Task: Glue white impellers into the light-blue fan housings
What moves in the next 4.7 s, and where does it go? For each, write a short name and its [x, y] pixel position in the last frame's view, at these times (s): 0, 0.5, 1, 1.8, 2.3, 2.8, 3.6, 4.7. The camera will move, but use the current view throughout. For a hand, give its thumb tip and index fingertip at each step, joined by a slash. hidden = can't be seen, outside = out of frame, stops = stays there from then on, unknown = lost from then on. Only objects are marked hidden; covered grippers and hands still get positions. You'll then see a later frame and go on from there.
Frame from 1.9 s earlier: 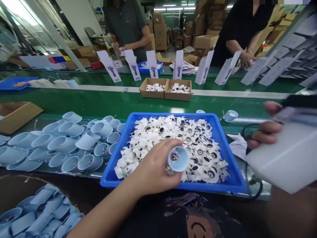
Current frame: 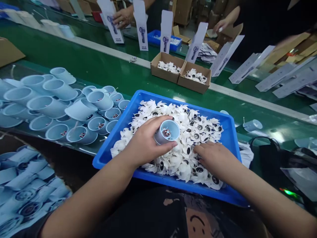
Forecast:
light-blue fan housing: [168, 132] [169, 134] [169, 134] [172, 137] [172, 138] [173, 140] stops
small dark impeller hub: hidden hidden hidden [212, 139] [195, 120] [209, 117] [218, 122] [198, 119]
left hand: [176, 143]/[172, 119] [176, 146]/[173, 121] [176, 146]/[173, 122] [177, 149]/[176, 126] [177, 150]/[176, 126] [177, 152]/[177, 129] stops
right hand: [204, 157]/[196, 154] [203, 159]/[197, 158] [204, 158]/[195, 157] [213, 144]/[208, 137] [193, 123]/[195, 121] [201, 119]/[203, 118] [220, 109]/[221, 118] [195, 122]/[195, 116]

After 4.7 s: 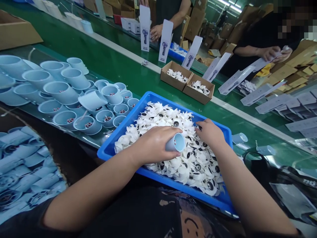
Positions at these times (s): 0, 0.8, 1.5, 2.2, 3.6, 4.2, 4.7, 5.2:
light-blue fan housing: [176, 143] [176, 143] [174, 142] [172, 145] [191, 161] [224, 193] [183, 154] [167, 137]
white glue dispenser with black tape: outside outside outside hidden outside hidden outside [310, 189]
small dark impeller hub: [199, 127] [204, 126] [217, 122] hidden hidden hidden hidden hidden
left hand: [179, 154]/[182, 133] [179, 155]/[183, 136] [174, 152]/[180, 134] [168, 153]/[179, 136] [189, 172]/[201, 146] [239, 223]/[234, 187] [191, 168]/[193, 143] [170, 144]/[172, 127]
right hand: [196, 129]/[196, 124] [201, 121]/[202, 125] [216, 127]/[216, 119] [226, 84]/[217, 87] outside unknown

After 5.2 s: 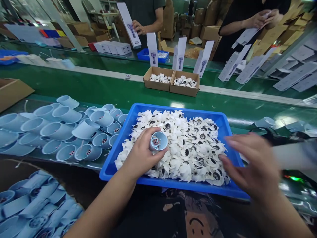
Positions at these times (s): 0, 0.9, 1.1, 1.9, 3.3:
light-blue fan housing: [158, 141] [161, 145] [163, 147] [174, 151] [159, 87]
white impeller: hidden [199, 147] [185, 145] [180, 148] hidden
left hand: [164, 147]/[161, 131] [168, 154]/[164, 129] [171, 155]/[166, 137] [181, 157]/[180, 140] [161, 95]/[160, 84]
right hand: [219, 159]/[216, 145] [203, 150]/[197, 146] [192, 145]/[187, 139] [178, 153]/[175, 146] [188, 145]/[184, 135]

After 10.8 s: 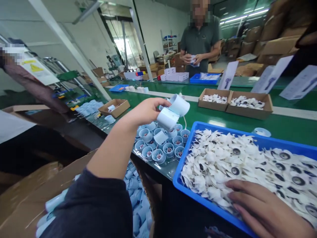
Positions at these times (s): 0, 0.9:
pair of light-blue fan housings: [173, 112] [178, 135]
left hand: [164, 118]/[169, 109] [176, 136]/[175, 132]

